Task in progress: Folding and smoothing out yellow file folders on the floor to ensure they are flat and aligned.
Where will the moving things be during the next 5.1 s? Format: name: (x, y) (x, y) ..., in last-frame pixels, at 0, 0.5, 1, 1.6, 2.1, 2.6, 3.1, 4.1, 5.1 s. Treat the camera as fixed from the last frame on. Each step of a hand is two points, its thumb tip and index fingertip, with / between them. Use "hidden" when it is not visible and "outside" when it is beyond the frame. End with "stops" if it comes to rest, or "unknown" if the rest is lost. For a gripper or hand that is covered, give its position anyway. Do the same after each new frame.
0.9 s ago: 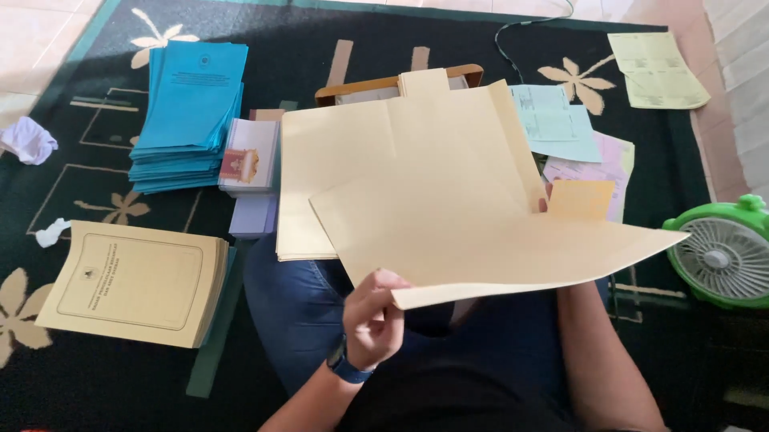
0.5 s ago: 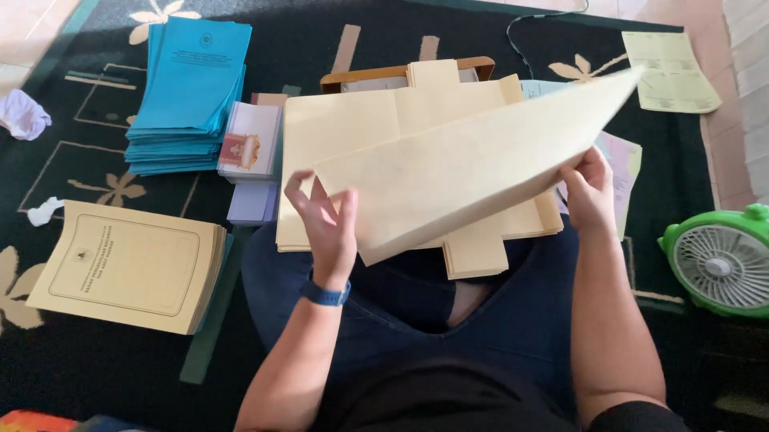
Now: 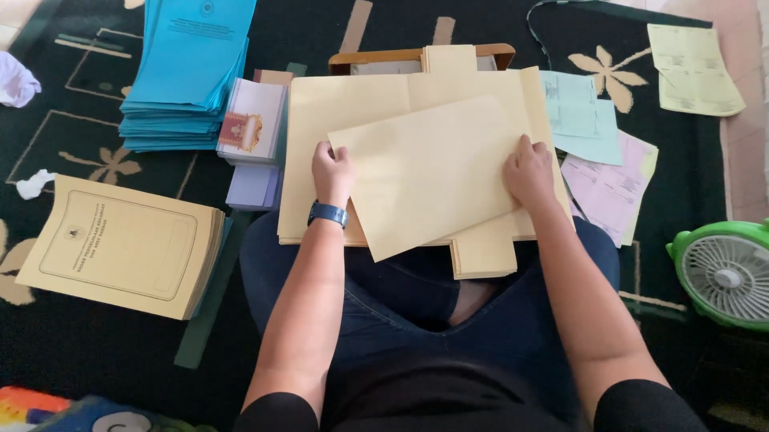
yellow file folder: (433, 174) (435, 175) (433, 176) (436, 179) (438, 171) (445, 162) (575, 171) (182, 150) (106, 262)
left hand: (341, 151)/(336, 152) (420, 183)/(400, 152) (387, 172)/(364, 148) (414, 259)/(392, 201) (392, 248)/(380, 212) (390, 250)/(385, 210) (423, 242)/(431, 228) (176, 284)/(190, 286) (191, 303)/(152, 309)
right hand: (514, 159)/(524, 140) (415, 162)/(411, 136) (477, 133)/(497, 110) (437, 181)/(453, 152) (449, 120)/(459, 97) (507, 189)/(529, 160) (523, 247)/(549, 213) (325, 161)/(319, 154) (184, 206)/(182, 199)

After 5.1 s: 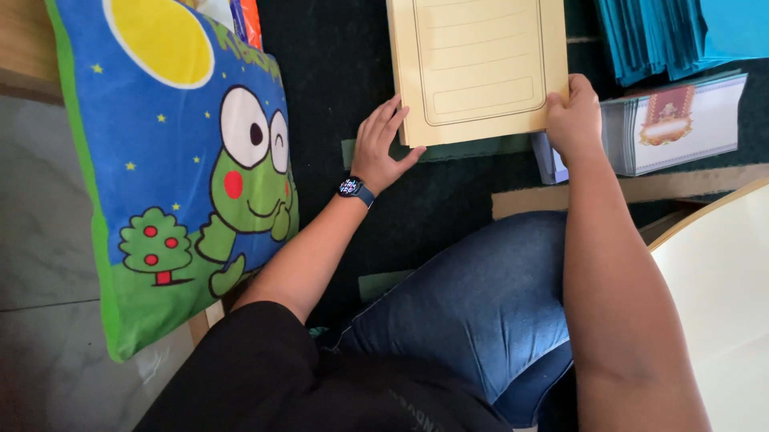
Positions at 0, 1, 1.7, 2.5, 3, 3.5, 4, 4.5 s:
yellow file folder: (483, 54) (475, 63) (526, 33) (509, 95) stops
yellow file folder: (727, 312) (727, 312) (727, 312) (727, 312) (714, 412) (700, 407) (701, 393) (705, 402)
left hand: (422, 146)/(407, 108) (421, 147)/(405, 109) (435, 144)/(420, 110) outside outside outside outside outside
right hand: (553, 96)/(557, 84) (530, 134)/(555, 76) (566, 140)/(614, 104) outside outside outside outside outside

